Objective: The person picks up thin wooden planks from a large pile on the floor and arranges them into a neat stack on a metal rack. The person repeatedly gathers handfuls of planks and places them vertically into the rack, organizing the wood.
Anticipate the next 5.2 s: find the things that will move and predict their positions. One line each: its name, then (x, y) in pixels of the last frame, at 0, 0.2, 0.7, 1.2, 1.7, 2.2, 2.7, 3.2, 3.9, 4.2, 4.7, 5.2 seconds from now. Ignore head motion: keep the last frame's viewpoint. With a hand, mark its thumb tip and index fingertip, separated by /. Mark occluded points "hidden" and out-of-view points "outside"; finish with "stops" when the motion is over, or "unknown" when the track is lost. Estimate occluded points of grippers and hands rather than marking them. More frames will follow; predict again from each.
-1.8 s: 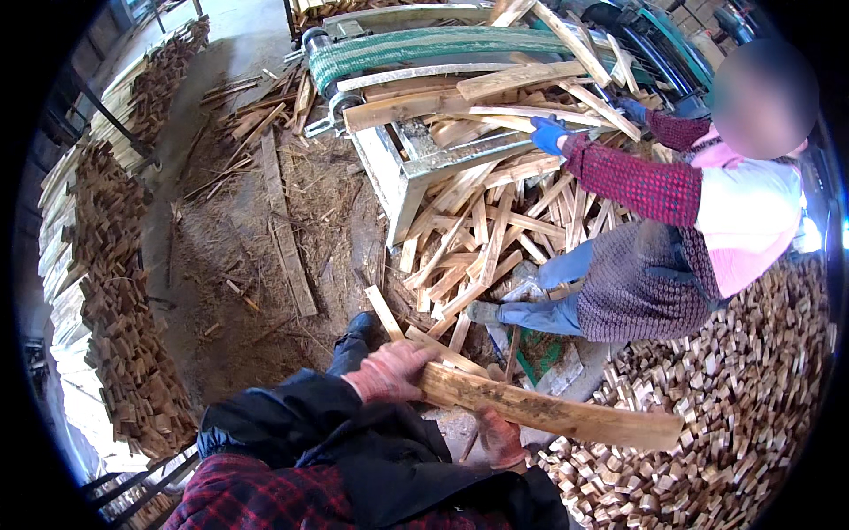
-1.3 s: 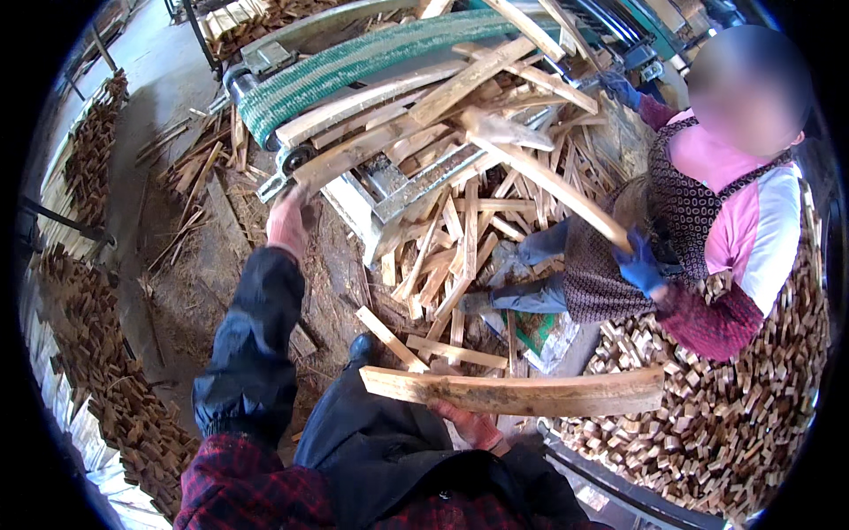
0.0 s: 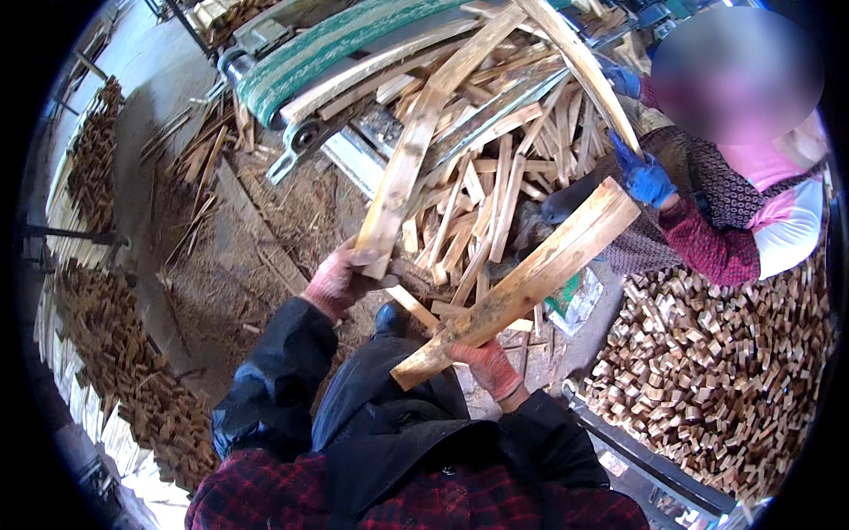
wooden plank with dark stains: (524, 288) (503, 290) (510, 331) (501, 351) (506, 303) (490, 279) (483, 263) (434, 277) (452, 398) (436, 446) (413, 479) (375, 507)
thick pale wooden plank: (405, 172) (398, 181) (411, 270) (502, 313) (501, 280) (493, 254) (485, 228) (429, 242) (454, 377) (448, 428) (431, 476) (391, 500)
pair of pale wooden planks: (371, 69) (371, 69) (371, 69) (371, 69) (371, 69) (401, 49) (447, 169) (417, 198) (448, 329) (461, 391) (465, 490) (423, 506)
left hand: (376, 252)/(389, 240) (389, 269)/(399, 246) (396, 399)/(400, 355) (443, 436)/(454, 394) (416, 174)/(401, 114) (373, 81)/(362, 68) (406, 195)/(412, 184) (382, 250)/(396, 265) (395, 346)/(399, 342) (394, 393)/(394, 387) (383, 459)/(399, 447) (390, 460)/(382, 459)
right hand: (448, 351)/(449, 324) (451, 354)/(448, 326) (482, 369)/(473, 347) (491, 360)/(471, 341) (487, 330)/(479, 307) (461, 318)/(456, 293) (471, 272)/(461, 255) (438, 255)/(416, 259) (456, 395)/(446, 381) (438, 444)/(431, 430) (412, 481)/(419, 459) (374, 507)/(379, 492)

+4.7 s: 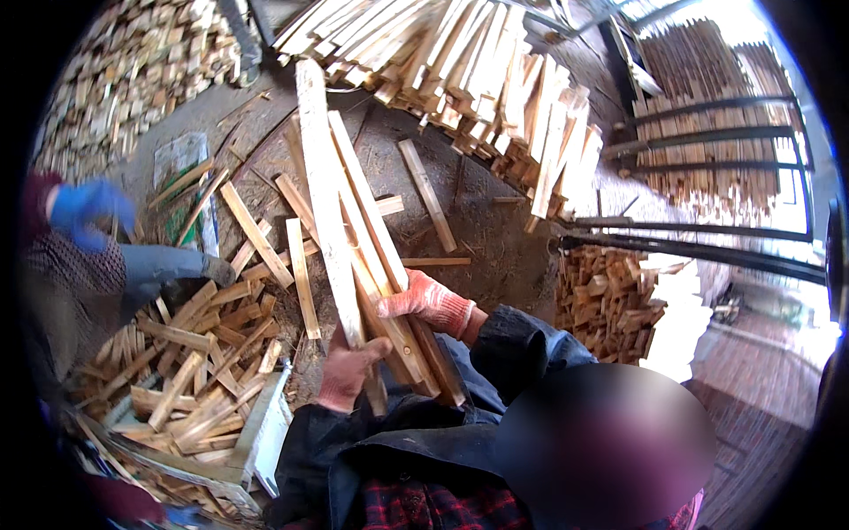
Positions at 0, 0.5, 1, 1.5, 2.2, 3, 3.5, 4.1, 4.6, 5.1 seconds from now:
wooden plank with dark stains: (391, 278) (503, 265) (576, 247) (673, 351) (708, 381) (677, 299) (639, 227) (572, 152) (636, 173) (636, 173)
thick pale wooden plank: (369, 258) (442, 248) (481, 239) (571, 292) (629, 369) (563, 253) (528, 228) (544, 104) stops
pair of pale wooden planks: (332, 232) (390, 246) (425, 223) (499, 233) (677, 255) (672, 263) (672, 263) (672, 263) (672, 263) (670, 255)
left hand: (390, 343)/(373, 308) (393, 313)/(406, 309) (434, 308)/(434, 309) (469, 328)/(470, 303) (669, 285)/(671, 258) (595, 302)/(589, 303) (550, 284)/(530, 255) (525, 192)/(502, 182) (571, 241)/(559, 228) (649, 261)/(644, 244)
right hand: (380, 310)/(365, 281) (477, 282)/(457, 269) (523, 279)/(500, 264) (589, 348)/(578, 329) (629, 389)/(623, 380) (625, 304)/(607, 277) (566, 241)/(553, 238) (537, 197)/(531, 201) (571, 239)/(558, 240) (591, 297)/(579, 293)

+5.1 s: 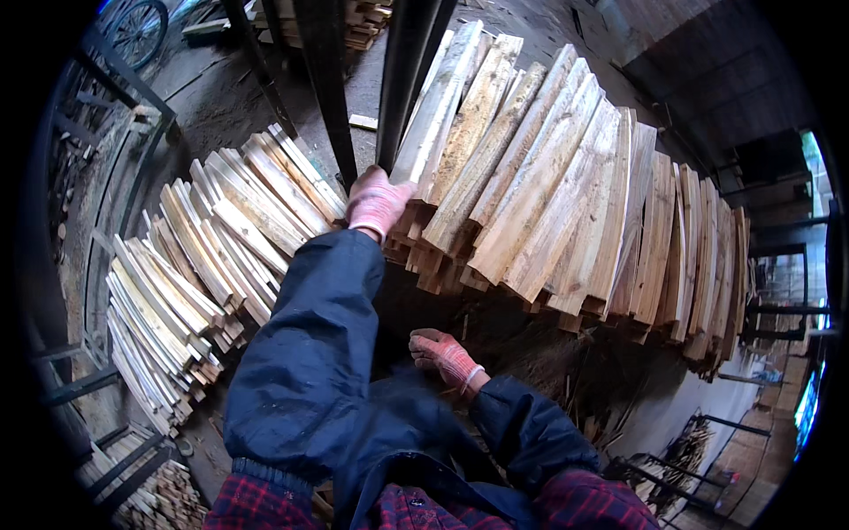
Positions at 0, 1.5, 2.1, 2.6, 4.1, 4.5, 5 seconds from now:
pair of pale wooden planks: (435, 106) (278, 331) hidden hidden hidden hidden hidden
tan wooden slat: hidden hidden (325, 499) (328, 475) (313, 485) (300, 477) (323, 469)
tan wooden slat: hidden hidden (297, 482) (302, 480) (302, 486) (300, 474) (316, 467)
greyish wooden slat: (295, 357) (295, 357) (295, 357) (295, 357) (295, 357) (292, 343) (317, 454)
left hand: (411, 187)/(383, 181) (361, 455)/(360, 439) (367, 466)/(372, 463) (375, 470)/(373, 479) (351, 479)/(357, 461) (344, 481)/(351, 462) (362, 461)/(372, 451)
right hand: (414, 340)/(410, 334) (287, 386)/(280, 371) (356, 429)/(356, 415) (337, 454)/(329, 437) (346, 472)/(348, 452) (339, 354)/(332, 337) (344, 451)/(352, 447)

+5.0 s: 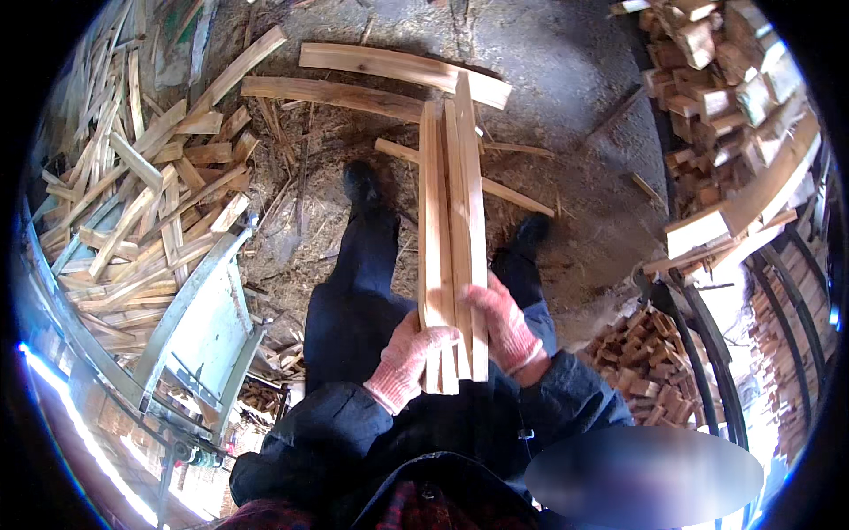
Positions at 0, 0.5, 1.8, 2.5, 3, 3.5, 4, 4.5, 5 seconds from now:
wooden plank with dark stains: (740, 212) (740, 212) (732, 177) hidden hidden hidden hidden hidden hidden
tan wooden slat: (431, 252) (518, 296) (740, 243) (782, 302) hidden hidden hidden hidden hidden
tan wooden slat: (451, 245) (547, 307) (743, 255) (782, 307) hidden hidden hidden hidden hidden
greyish wooden slat: (471, 225) (537, 289) (741, 260) (777, 317) hidden hidden hidden hidden hidden
long thick wooden plank: hidden hidden (712, 206) (741, 279) (701, 225) hidden hidden hidden hidden
wide pale wooden plank: hidden hidden (752, 240) (752, 240) (752, 240) (753, 250) (710, 276) (579, 496) (674, 476)
left hand: (452, 328)/(449, 311) (479, 336)/(478, 312) (675, 251)/(684, 196) (702, 371)/(699, 330) (599, 298)/(581, 265) (585, 336)/(570, 315) (533, 340)/(526, 321) (555, 401)/(558, 377) (577, 440)/(578, 416)
right hand: (467, 282)/(455, 268) (488, 318)/(481, 280) (713, 257)/(717, 272) (741, 327)/(731, 286) (664, 251)/(665, 245) (732, 287)/(723, 271) (690, 340)/(694, 314) (510, 524)/(526, 502) (679, 499)/(682, 491)

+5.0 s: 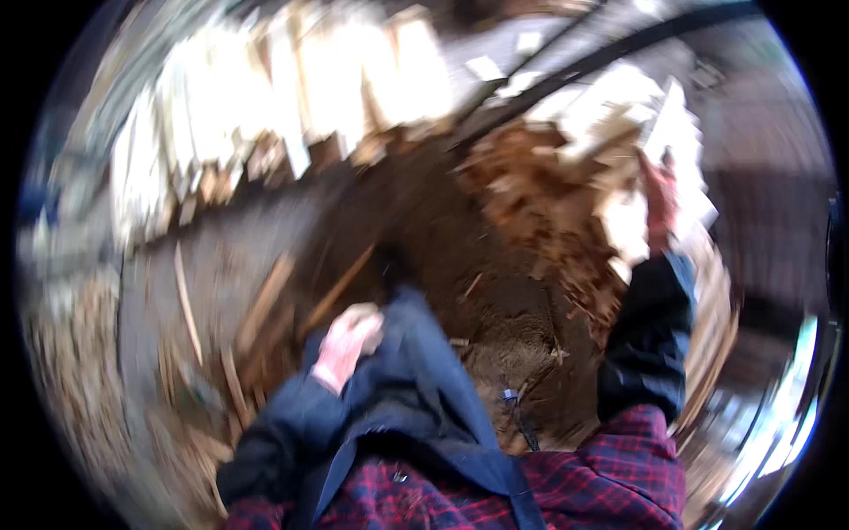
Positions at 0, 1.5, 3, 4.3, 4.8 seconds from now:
wide pale wooden plank: (650, 166) (344, 237) hidden hidden hidden
brown wooden slat: (265, 302) (265, 302) (278, 330) (300, 429) (287, 427)
knotty wooden slat: hidden hidden hidden (238, 448) (271, 428)
left hand: (382, 322)/(382, 313) (330, 350)/(333, 344) (280, 400)/(288, 394) (276, 428)/(286, 423) (269, 427)/(269, 416)
right hand: (649, 166)/(658, 156) (392, 332)/(417, 295) (290, 333)/(277, 313) (260, 442)/(255, 429) (259, 415)/(247, 412)

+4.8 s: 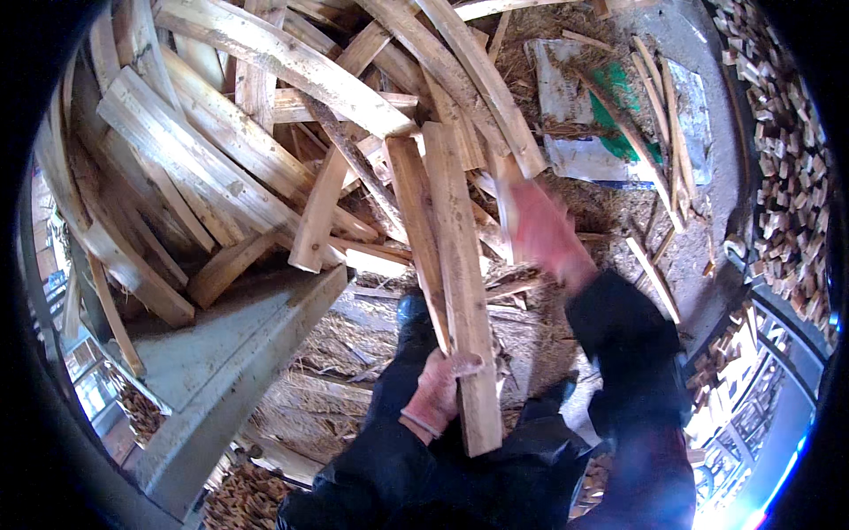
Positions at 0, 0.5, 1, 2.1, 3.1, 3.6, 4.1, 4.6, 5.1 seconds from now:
brown wooden slat: (422, 245) (419, 243) (558, 391) outside hidden hidden hidden hidden hidden
knotty wooden slat: (463, 285) (452, 291) (552, 418) (648, 526) hidden hidden hidden hidden hidden
wide brown wooden plank: (484, 79) (481, 117) (600, 418) outside hidden hidden hidden hidden hidden
pale wooden plank: hidden hidden hidden hidden hidden (174, 114) (526, 399) (330, 45) (361, 103)
broad mottled wooden plank: hidden hidden hidden hidden hidden hidden (147, 121) (157, 107) (214, 80)
left hand: (482, 360)/(489, 341) (462, 367)/(465, 352) (547, 439)/(550, 432) outside/(643, 522) (558, 406)/(541, 401) (243, 136)/(206, 174) (474, 367)/(483, 288) (235, 181)/(196, 209) (247, 171)/(218, 197)
right hand: (498, 246)/(518, 195) (524, 207)/(518, 195) (585, 467)/(568, 449) outside/(631, 529) (628, 397)/(638, 375) (485, 309)/(492, 276) (524, 387)/(487, 368) (385, 231)/(369, 185) (321, 211)/(324, 197)

